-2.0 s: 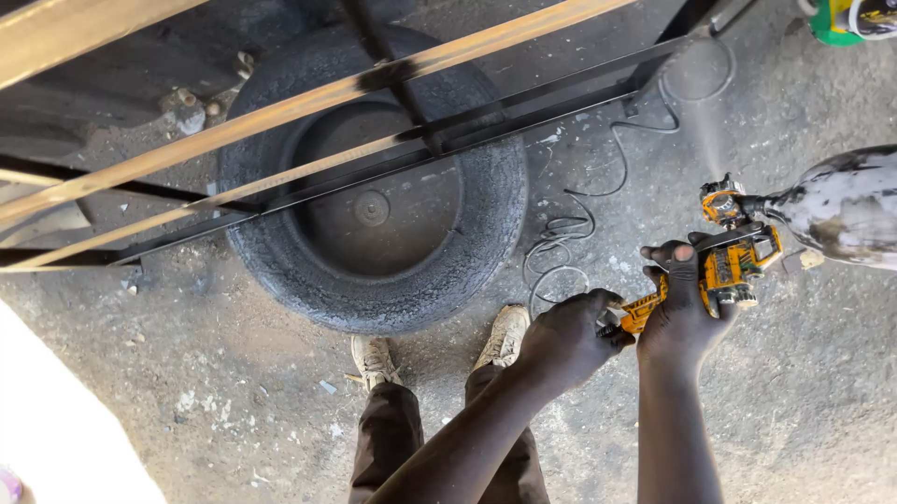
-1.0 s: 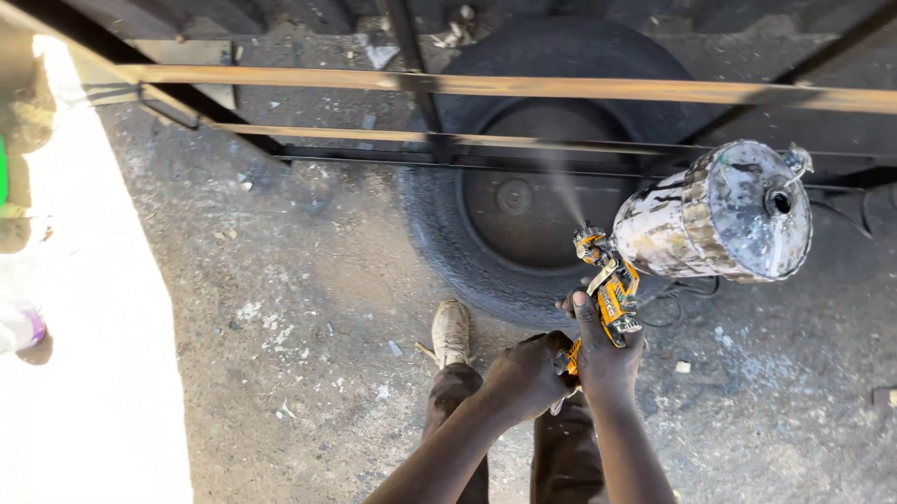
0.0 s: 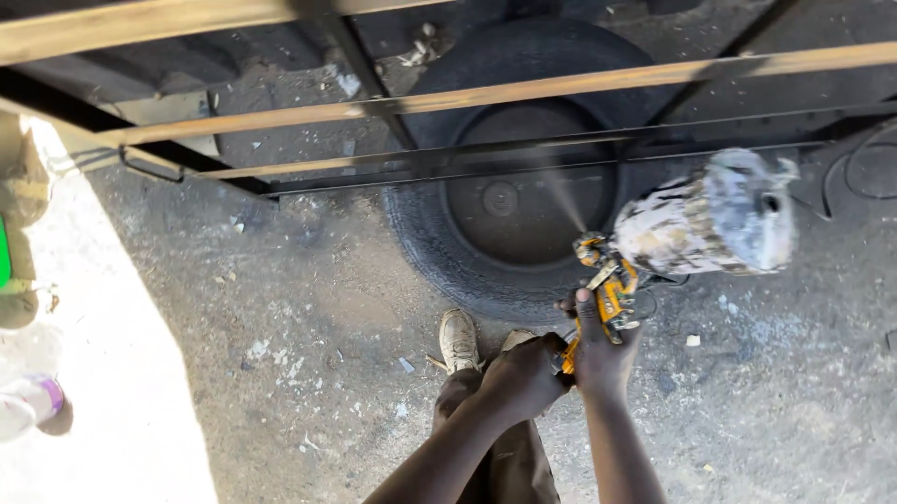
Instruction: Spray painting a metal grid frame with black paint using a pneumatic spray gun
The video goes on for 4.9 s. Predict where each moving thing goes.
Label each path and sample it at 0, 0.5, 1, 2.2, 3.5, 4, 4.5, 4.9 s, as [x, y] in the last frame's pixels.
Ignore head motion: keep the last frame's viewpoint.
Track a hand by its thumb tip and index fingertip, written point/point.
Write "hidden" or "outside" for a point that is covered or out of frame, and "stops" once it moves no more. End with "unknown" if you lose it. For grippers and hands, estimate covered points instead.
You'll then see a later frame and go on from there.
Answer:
orange spray gun with metal paint cup: [638, 249] [799, 284] [560, 256] [370, 275] [219, 247] [352, 252] [369, 269] [383, 294]
left hand: [574, 375]/[561, 355] [655, 379]/[648, 364] [489, 377]/[487, 354] [305, 398]/[309, 367] [231, 379]/[239, 356] [277, 366]/[290, 339] [305, 398]/[319, 362] [294, 411]/[311, 368]
right hand: [584, 292]/[591, 287] [711, 302]/[716, 293] [500, 295]/[501, 297] [320, 311]/[334, 305] [168, 301]/[176, 292] [317, 283]/[344, 275] [323, 311]/[332, 302] [325, 321]/[346, 309]

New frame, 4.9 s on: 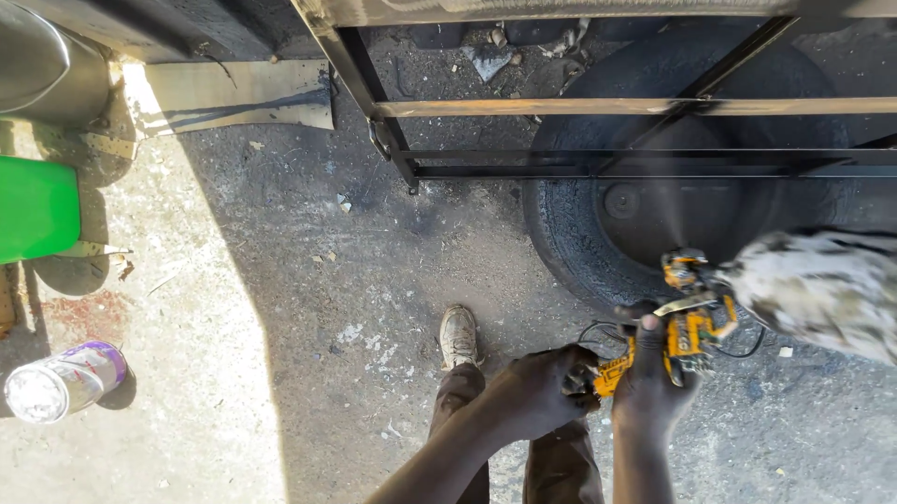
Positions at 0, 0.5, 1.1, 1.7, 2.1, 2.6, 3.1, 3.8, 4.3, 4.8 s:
orange spray gun with metal paint cup: [736, 297] [659, 256] [742, 246] [874, 258] [718, 239] [831, 223] [521, 200] [745, 214] [786, 253] [528, 237]
left hand: [594, 406]/[592, 363] [540, 355]/[537, 329] [583, 380]/[581, 333] [667, 446]/[663, 384] [592, 430]/[598, 391] [597, 459]/[620, 412] [467, 418]/[494, 394] [584, 427]/[607, 403] [610, 362]/[605, 385] [437, 335]/[483, 349]
right hand: [647, 318]/[658, 307] [588, 274]/[597, 273] [647, 281]/[641, 280] [726, 304]/[727, 298] [631, 320]/[613, 322] [688, 294]/[676, 293] [465, 310]/[453, 327] [628, 298]/[612, 305] [664, 302]/[670, 302] [479, 314]/[486, 297]

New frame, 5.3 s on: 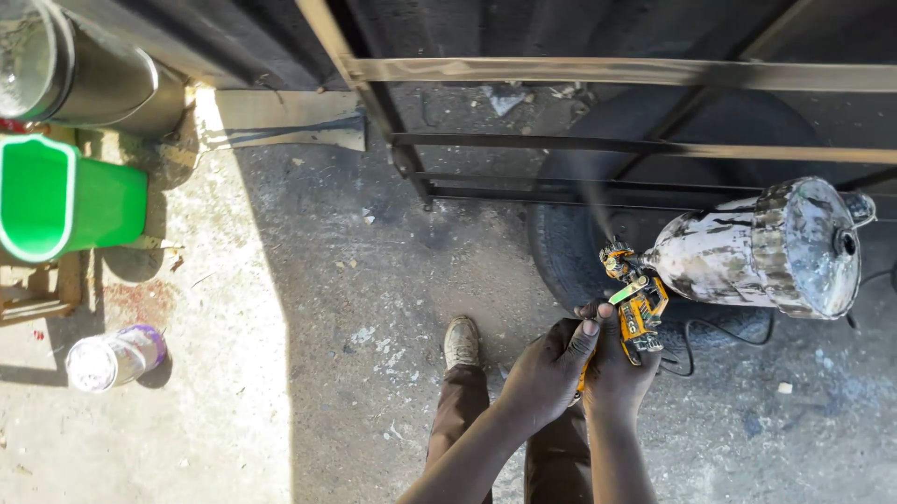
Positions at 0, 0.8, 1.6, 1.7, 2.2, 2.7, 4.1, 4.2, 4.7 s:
orange spray gun with metal paint cup: [680, 273] outside outside outside outside outside outside outside [867, 235]
left hand: [592, 321]/[595, 323] outside [885, 374]/[887, 371] [877, 375]/[874, 372] outside outside outside outside [840, 338]/[781, 298]
right hand: [604, 308]/[610, 299] outside [847, 359]/[838, 334] [852, 359]/[839, 348] outside outside outside outside [791, 300]/[775, 284]

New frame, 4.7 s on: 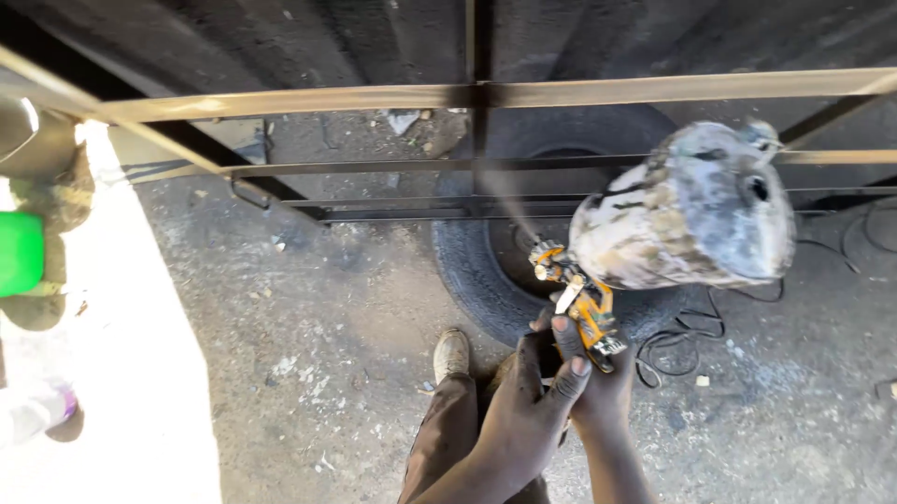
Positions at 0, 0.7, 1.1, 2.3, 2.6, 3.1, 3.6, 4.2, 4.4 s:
orange spray gun with metal paint cup: [617, 252] [817, 260] outside outside outside outside outside outside outside
left hand: [581, 362]/[560, 319] [786, 375]/[752, 358] outside outside outside outside outside outside outside/[889, 331]
right hand: [560, 322]/[554, 305] [736, 318]/[725, 316] outside outside outside outside outside outside [890, 351]/[873, 334]

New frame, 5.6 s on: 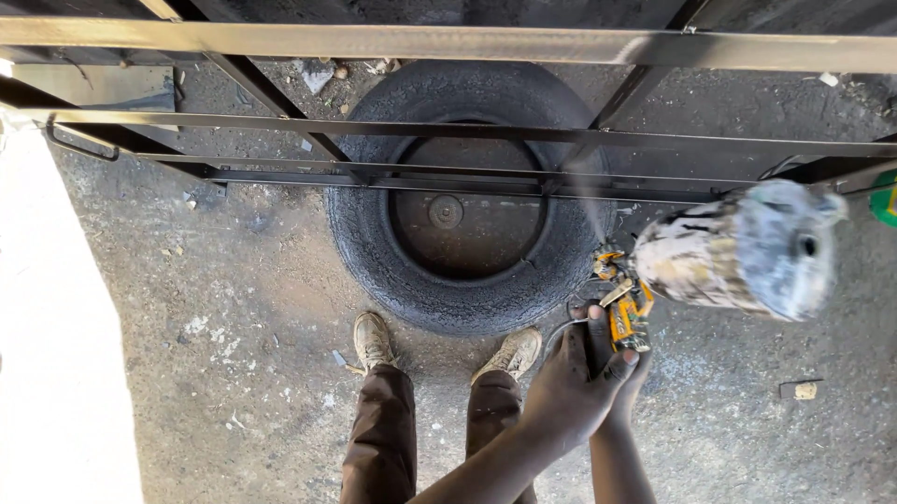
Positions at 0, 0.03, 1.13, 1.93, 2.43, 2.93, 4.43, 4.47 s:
orange spray gun with metal paint cup: [666, 273] [660, 271] outside outside outside hidden outside outside
left hand: [630, 355]/[597, 328] [628, 354]/[595, 329] outside outside unknown
right hand: [637, 342]/[599, 304] [633, 343]/[594, 306] outside/[861, 416] outside outside outside outside outside

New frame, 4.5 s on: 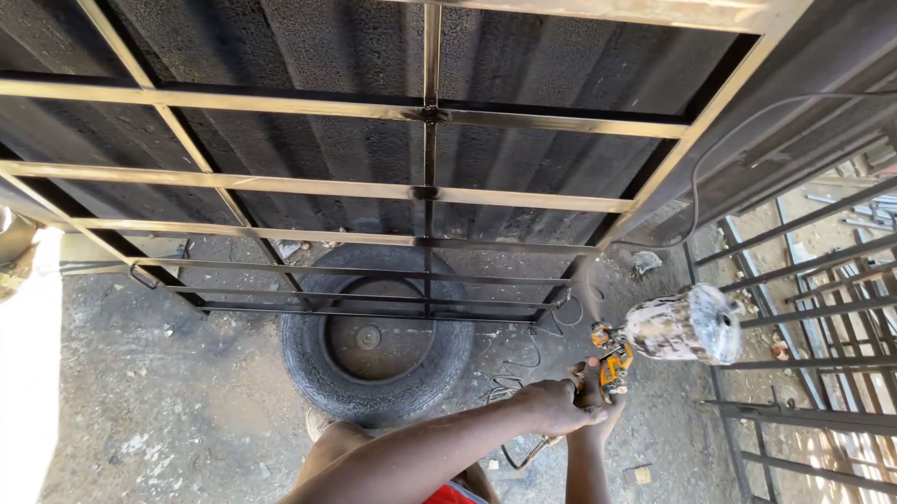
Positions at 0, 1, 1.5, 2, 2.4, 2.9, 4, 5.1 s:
orange spray gun with metal paint cup: [642, 339] [553, 320] [479, 306] [339, 273] [271, 261] [360, 286] [417, 319] [172, 278]
left hand: [609, 414]/[571, 406] [542, 403]/[518, 393] [454, 384]/[447, 376] [288, 348]/[309, 348] [224, 341]/[238, 362] [271, 356]/[294, 359] [340, 390]/[348, 390] [60, 348]/[117, 354]
right hand: [592, 364]/[588, 366] [515, 358]/[513, 363] [443, 340]/[447, 346] [320, 319]/[319, 335] [261, 328]/[267, 332] [345, 345]/[333, 347] [380, 365]/[371, 373] [171, 324]/[170, 339]

